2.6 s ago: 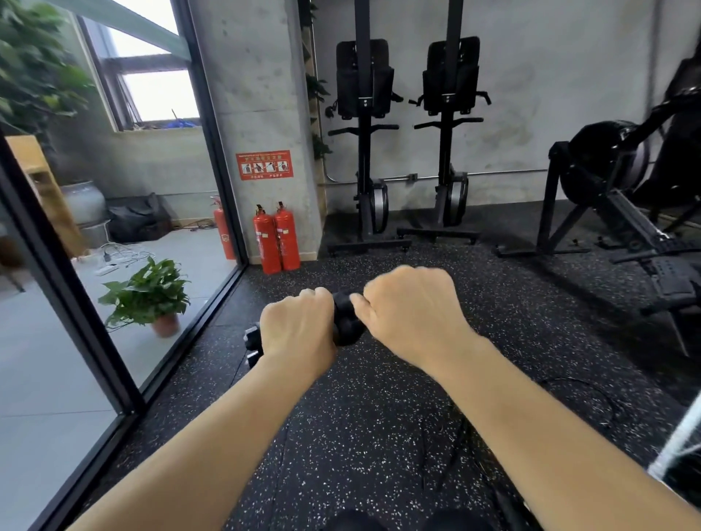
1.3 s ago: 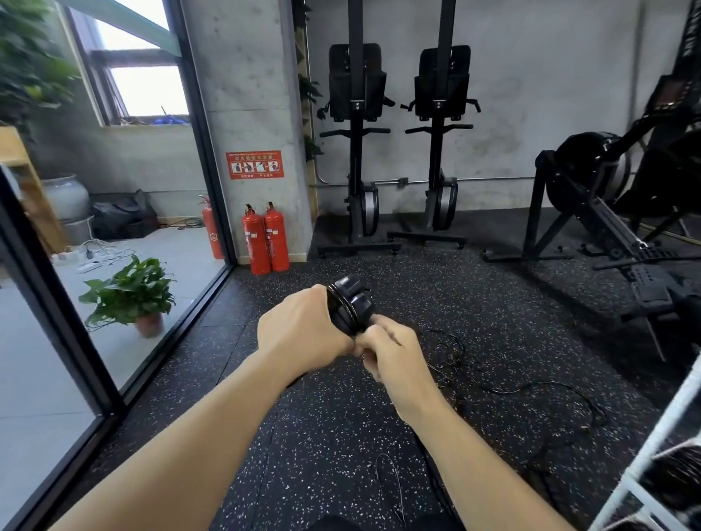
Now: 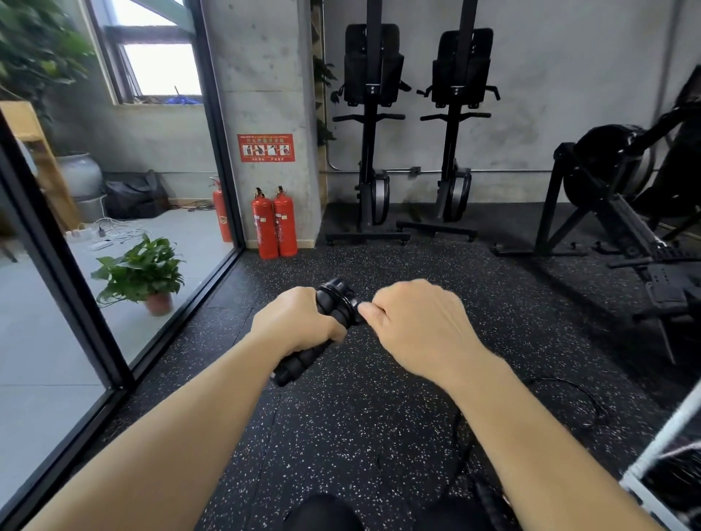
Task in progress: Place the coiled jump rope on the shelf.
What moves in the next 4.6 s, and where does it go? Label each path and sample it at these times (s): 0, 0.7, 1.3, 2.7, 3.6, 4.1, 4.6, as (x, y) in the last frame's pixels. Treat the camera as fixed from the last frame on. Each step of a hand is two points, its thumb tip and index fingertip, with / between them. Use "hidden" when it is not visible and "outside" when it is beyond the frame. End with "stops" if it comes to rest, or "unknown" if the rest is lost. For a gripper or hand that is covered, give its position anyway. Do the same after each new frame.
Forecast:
black jump rope with foam handles: (326, 315) (407, 354) (415, 357) (372, 297) (438, 355) (438, 332) (385, 302)
left hand: (346, 338)/(325, 320) (392, 387)/(387, 345) (403, 406)/(402, 360) (385, 314)/(352, 298) (417, 384)/(412, 342) (444, 376)/(428, 342) (408, 326)/(385, 318)
right hand: (360, 293)/(394, 323) (377, 265)/(427, 292) (393, 293)/(413, 327) (387, 284)/(417, 308) (401, 267)/(448, 294) (443, 320)/(441, 335) (429, 318)/(430, 357)

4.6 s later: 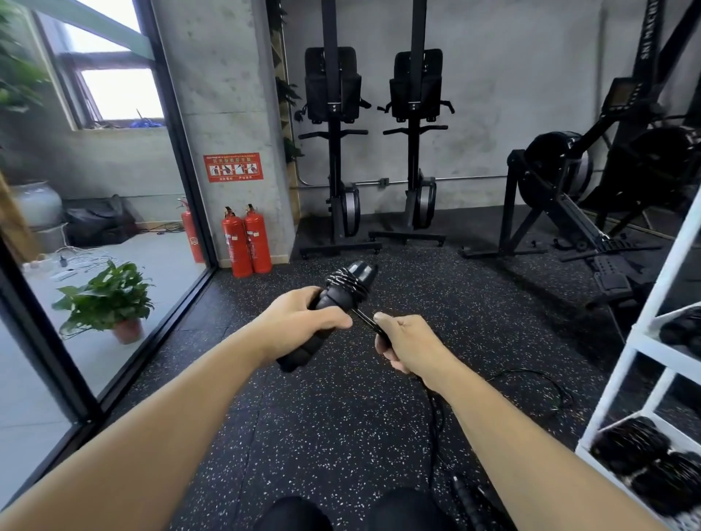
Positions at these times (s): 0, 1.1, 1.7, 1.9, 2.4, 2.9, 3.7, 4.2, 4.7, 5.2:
black jump rope with foam handles: (334, 303) (319, 306) (367, 348) (374, 345) (394, 327) (353, 297) (361, 326) (346, 336) (319, 335) (301, 343)
left hand: (353, 323)/(334, 318) (328, 325)/(305, 307) (349, 371)/(335, 334) (354, 373)/(340, 333) (380, 357)/(378, 315) (370, 318)/(333, 292) (370, 357)/(351, 346) (356, 358)/(334, 337) (327, 355)/(314, 344) (301, 361)/(286, 356)
right hand: (377, 316)/(378, 350) (320, 274)/(348, 296) (315, 268)/(376, 276) (330, 263)/(377, 289) (403, 301)/(384, 314) (357, 314)/(365, 327) (367, 321)/(380, 349) (350, 330)/(359, 355) (347, 341)/(357, 369) (326, 337)/(342, 362)

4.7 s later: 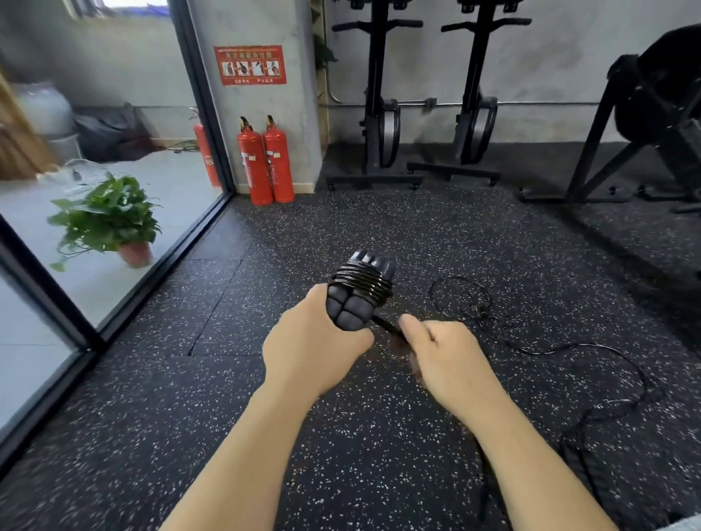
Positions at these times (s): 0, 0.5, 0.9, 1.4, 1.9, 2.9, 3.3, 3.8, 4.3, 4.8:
black jump rope with foam handles: (355, 296) (324, 308) (390, 367) (430, 415) (421, 355) (391, 321) (326, 306) (381, 340) (442, 406) (470, 390)
left hand: (365, 330)/(344, 308) (322, 333)/(298, 323) (364, 364)/(375, 330) (376, 396)/(419, 376) (410, 400)/(414, 355) (391, 363)/(362, 334) (326, 345)/(307, 325) (351, 349)/(353, 316) (385, 386)/(434, 346) (438, 405)/(461, 356)
right hand: (402, 312)/(417, 361) (372, 309)/(395, 353) (401, 299)/(459, 351) (406, 315)/(452, 369) (440, 339)/(439, 354) (378, 332)/(377, 358) (392, 340)/(412, 388) (412, 319)/(451, 366) (428, 304)/(496, 360) (437, 336)/(471, 376)

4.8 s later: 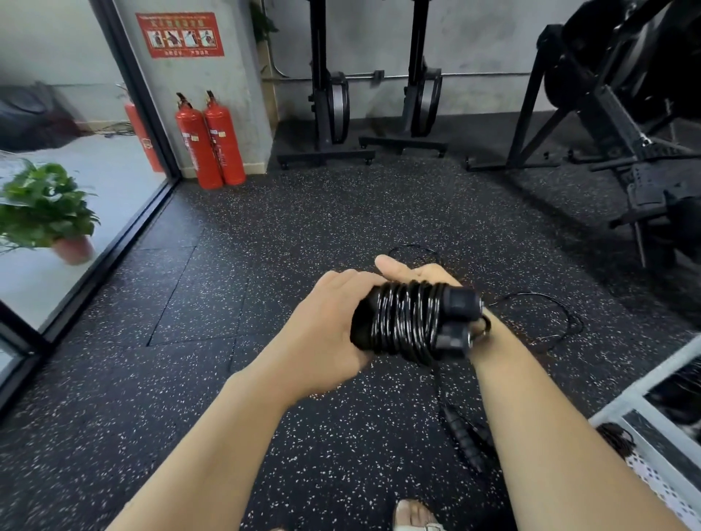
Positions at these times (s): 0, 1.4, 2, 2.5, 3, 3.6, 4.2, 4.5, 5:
black jump rope with foam handles: (400, 321) (337, 302) (376, 350) (378, 315) (325, 254) (300, 259) (315, 256) (314, 255) (319, 250)
left hand: (373, 336)/(391, 293) (321, 303)/(321, 277) (343, 345)/(348, 338) (340, 364)/(346, 347) (322, 308)/(348, 294) (299, 292)/(334, 285) (317, 298)/(336, 287) (318, 298)/(333, 290) (328, 279)/(342, 286)
right hand: (372, 280)/(400, 309) (339, 280)/(356, 308) (362, 307)/(380, 319) (375, 303)/(379, 312) (345, 281)/(361, 316) (346, 280)/(339, 266) (346, 278)/(330, 264) (325, 280)/(327, 271) (331, 271)/(330, 255)

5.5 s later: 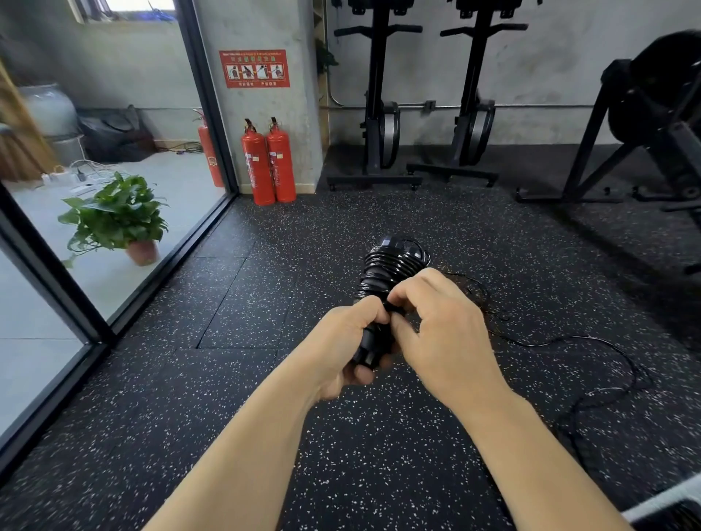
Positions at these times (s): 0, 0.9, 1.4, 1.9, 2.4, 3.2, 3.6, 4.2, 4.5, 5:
black jump rope with foam handles: (382, 288) (379, 291) (390, 288) (387, 287) (391, 283) (391, 326) (392, 328) (393, 322) (406, 312) (396, 311)
left hand: (385, 320)/(393, 330) (377, 296)/(396, 320) (390, 293)/(405, 317) (387, 293)/(397, 312) (396, 297)/(407, 317) (396, 322)/(408, 353) (396, 329)/(401, 355) (400, 321)/(406, 351) (412, 309)/(424, 348) (398, 295)/(413, 337)
right hand: (392, 315)/(392, 302) (377, 330)/(384, 310) (389, 317)/(397, 302) (378, 318)/(398, 308) (398, 312)/(408, 311) (409, 316)/(391, 314) (405, 314)/(400, 312) (408, 319)/(411, 311) (429, 304)/(433, 300) (414, 301)/(421, 309)

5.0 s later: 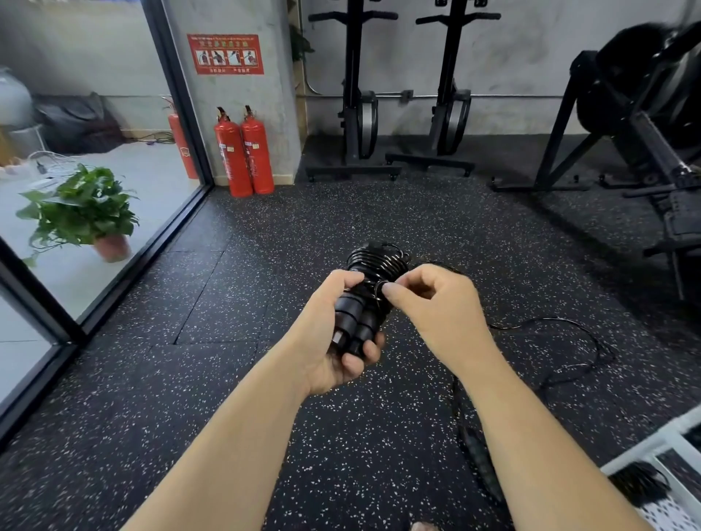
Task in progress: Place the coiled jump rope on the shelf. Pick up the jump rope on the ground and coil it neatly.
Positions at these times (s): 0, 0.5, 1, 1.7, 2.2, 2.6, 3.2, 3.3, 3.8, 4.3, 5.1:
black jump rope with foam handles: (367, 296) (407, 294) (511, 328) outside outside (635, 522) outside outside stops
left hand: (369, 279)/(385, 321) (405, 274)/(438, 324) (503, 326)/(512, 326) outside unknown
right hand: (384, 285)/(391, 292) (414, 287)/(416, 300) (531, 327)/(524, 318) outside outside (649, 526)/outside outside outside (664, 529)/outside (566, 471)/(565, 477) (505, 454)/(513, 455)

